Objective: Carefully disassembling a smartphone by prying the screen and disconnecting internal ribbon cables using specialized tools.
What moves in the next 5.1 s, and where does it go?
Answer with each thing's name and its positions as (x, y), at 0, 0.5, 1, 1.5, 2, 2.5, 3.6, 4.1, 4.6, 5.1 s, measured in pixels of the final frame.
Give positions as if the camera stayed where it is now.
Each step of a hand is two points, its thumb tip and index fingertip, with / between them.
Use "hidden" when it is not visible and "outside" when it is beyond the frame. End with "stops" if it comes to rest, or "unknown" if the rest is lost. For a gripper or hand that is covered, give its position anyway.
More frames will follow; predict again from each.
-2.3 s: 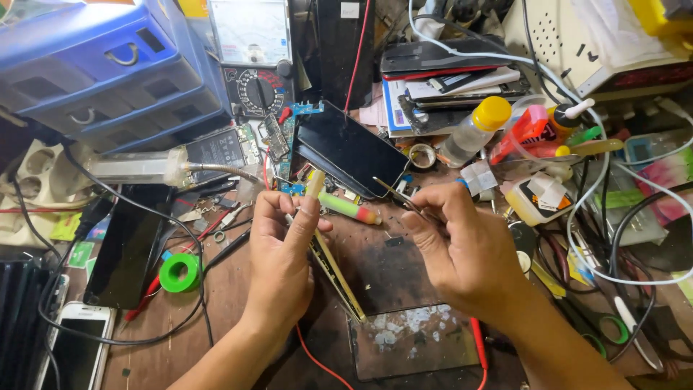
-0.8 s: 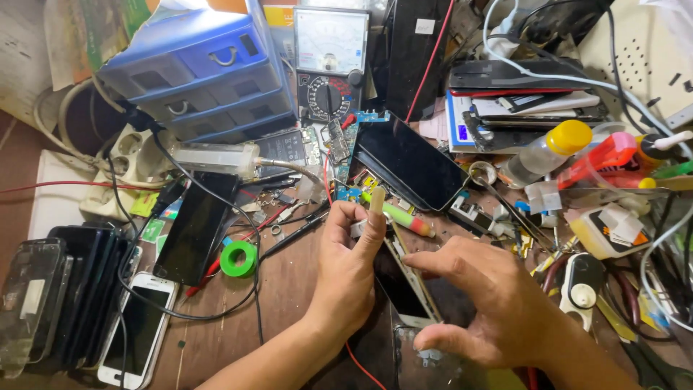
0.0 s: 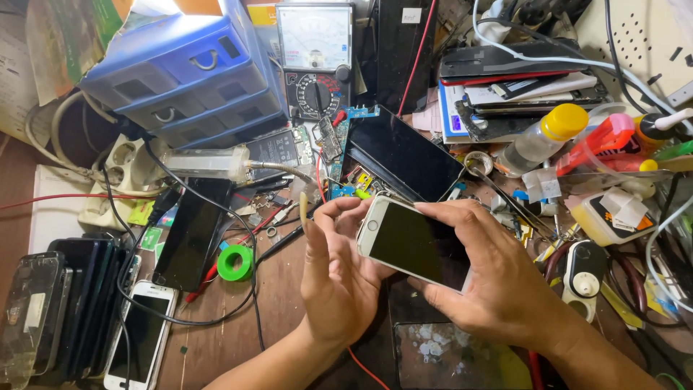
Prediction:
gold smartphone body: (414, 249) (398, 308) (401, 269) (391, 263) (390, 262) (400, 268) (413, 274) (428, 290) (429, 305) (423, 304)
white-framed smartphone screen: (417, 244) (406, 311) (410, 267) (397, 255) (397, 256) (413, 236) (469, 218) (459, 208) (426, 224) (408, 212)
left hand: (307, 225)/(352, 206) (374, 231)/(437, 263) (367, 224)/(429, 208) (361, 243)/(387, 205) (370, 244)/(370, 196) (380, 237)/(367, 188) (397, 239)/(406, 204) (423, 267)/(418, 235) (409, 273)/(405, 243) (399, 240)/(405, 228)
right hand: (423, 284)/(419, 209) (446, 292)/(393, 275) (444, 286)/(403, 231) (402, 300)/(411, 246) (413, 294)/(409, 238) (455, 261)/(426, 239) (489, 218)/(499, 214) (478, 211)/(488, 190) (440, 220)/(438, 201) (430, 216)/(435, 170)

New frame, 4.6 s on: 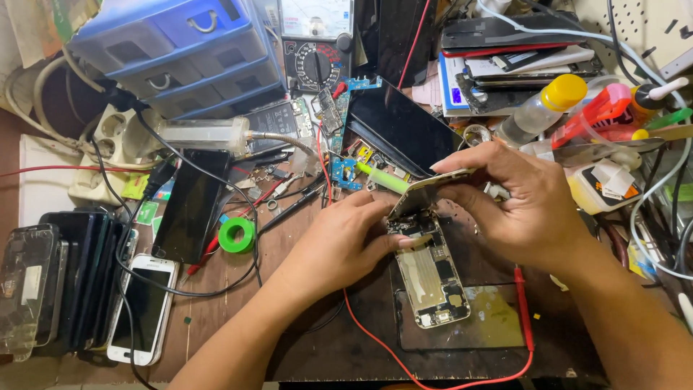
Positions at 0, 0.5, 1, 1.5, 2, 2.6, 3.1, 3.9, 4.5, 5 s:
white-framed smartphone screen: (429, 193) (411, 181) (406, 173) (395, 163) stops
left hand: (411, 240)/(406, 213) (401, 209)/(407, 198) (393, 205)/(400, 185) (389, 201)/(382, 186) (390, 200)/(381, 190) stops
right hand: (443, 188)/(442, 168) (433, 185)/(439, 139) (445, 213)/(448, 206) (446, 216)/(440, 210) (440, 216)/(441, 219) (452, 211)/(453, 230) (443, 216)/(447, 235) (437, 220)/(448, 234) (440, 220)/(439, 229) (417, 223)/(434, 235)

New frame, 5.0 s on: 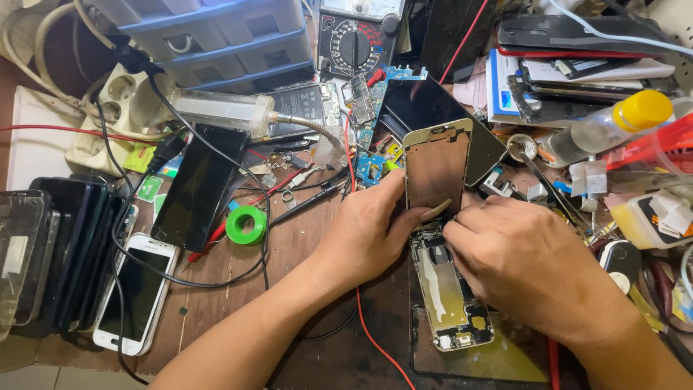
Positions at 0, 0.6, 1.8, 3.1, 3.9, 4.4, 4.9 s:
metal tweezers: (557, 195) (557, 195) (540, 282) (462, 263) (522, 298) (476, 259) (475, 256)
right hand: (451, 237)/(470, 252) (604, 202)/(615, 187) (507, 271)/(519, 253) (478, 336)/(461, 291) (505, 291)/(497, 270) (488, 313)/(474, 283) (488, 335)/(474, 279)

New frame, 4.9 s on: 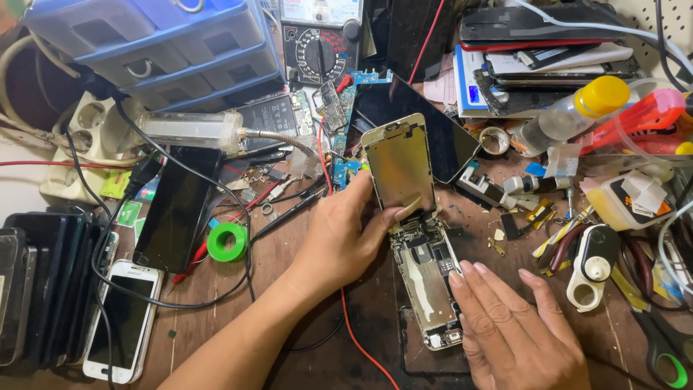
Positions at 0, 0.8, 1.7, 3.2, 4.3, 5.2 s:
white-framed smartphone screen: (398, 165) (398, 163) (398, 163) (397, 164) (398, 163) (356, 147)
metal tweezers: (452, 255) (486, 296) (446, 256) (450, 258) (464, 247) (574, 189)
left hand: (393, 209)/(385, 193) (397, 211)/(374, 199) (395, 209)/(378, 196) (394, 210)/(377, 197) (397, 207)/(376, 199) (375, 180)/(359, 165)
right hand: (470, 332)/(454, 277) (480, 293)/(464, 268) (468, 329)/(449, 280) (470, 300)/(449, 273) (485, 321)/(471, 274) (561, 245)/(562, 209)

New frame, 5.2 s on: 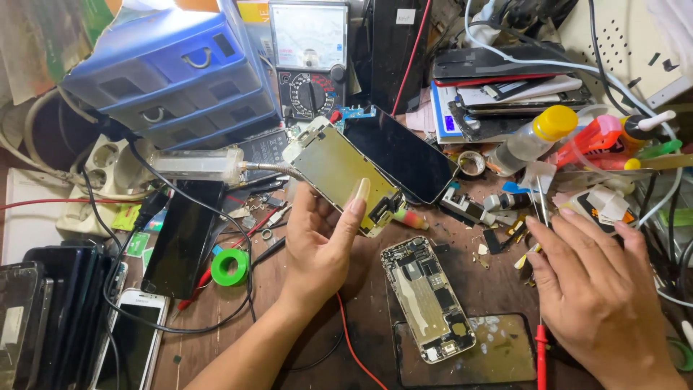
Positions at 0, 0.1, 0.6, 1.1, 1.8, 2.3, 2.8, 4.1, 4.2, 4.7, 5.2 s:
gold smartphone body: (428, 300) (428, 300) (428, 300) (428, 300) (428, 300) (428, 300) (422, 295) (417, 227) (415, 224) (421, 223) (422, 231)
white-framed smartphone screen: (342, 175) (347, 177) (378, 194) (383, 188) (408, 160) stops
metal tweezers: (539, 204) (533, 202) (528, 215) (520, 231) (520, 231) (520, 231) (520, 231) (520, 231) hidden hidden hidden
left hand: (359, 204)/(345, 191) (362, 206)/(349, 185) (390, 231)/(375, 189) (394, 233)/(374, 223) (364, 202)/(355, 198) (356, 197)/(348, 195) (360, 199)/(350, 197) (361, 199)/(371, 203) (360, 199)/(371, 201) (393, 226)/(378, 197) (403, 264)/(378, 203)
right hand: (534, 255)/(531, 223) (519, 263)/(530, 219) (471, 277)/(507, 198) (404, 245)/(413, 170) (415, 201)/(430, 132) (437, 198)/(448, 138) (400, 343)/(442, 250) (422, 270)/(419, 170) (428, 269)/(431, 172) (451, 254)/(450, 172) (454, 264)/(448, 179)

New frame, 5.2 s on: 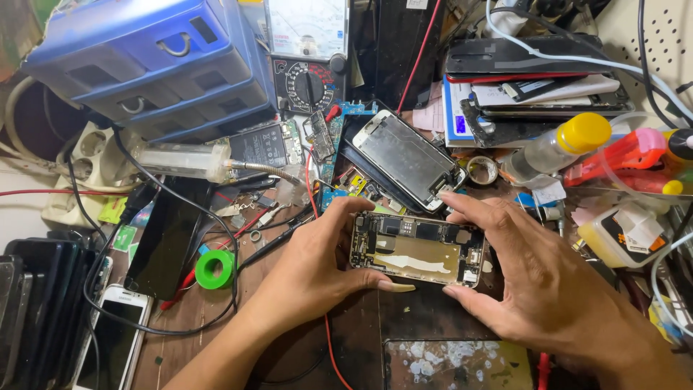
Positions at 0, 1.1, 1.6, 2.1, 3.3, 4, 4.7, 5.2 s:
gold smartphone body: (417, 249) (384, 259) (381, 267) (381, 266) (390, 275) (390, 272) (391, 270) (388, 276)
metal tweezers: hidden (555, 269) (534, 232) (486, 271) (501, 292) (486, 295) (485, 294) (497, 299)
left hand: (393, 285)/(371, 215) (372, 250)/(397, 213) (359, 239)/(402, 224) (379, 263)/(405, 224) (380, 268)/(402, 243) (381, 268)/(404, 249) (383, 264)/(406, 258) (367, 261)/(404, 240)
right hand: (450, 290)/(448, 198) (536, 204)/(545, 208) (536, 260)/(545, 227) (498, 272)/(464, 260) (438, 280)/(438, 252) (431, 276)/(428, 256) (433, 273)/(427, 254) (439, 283)/(437, 260)

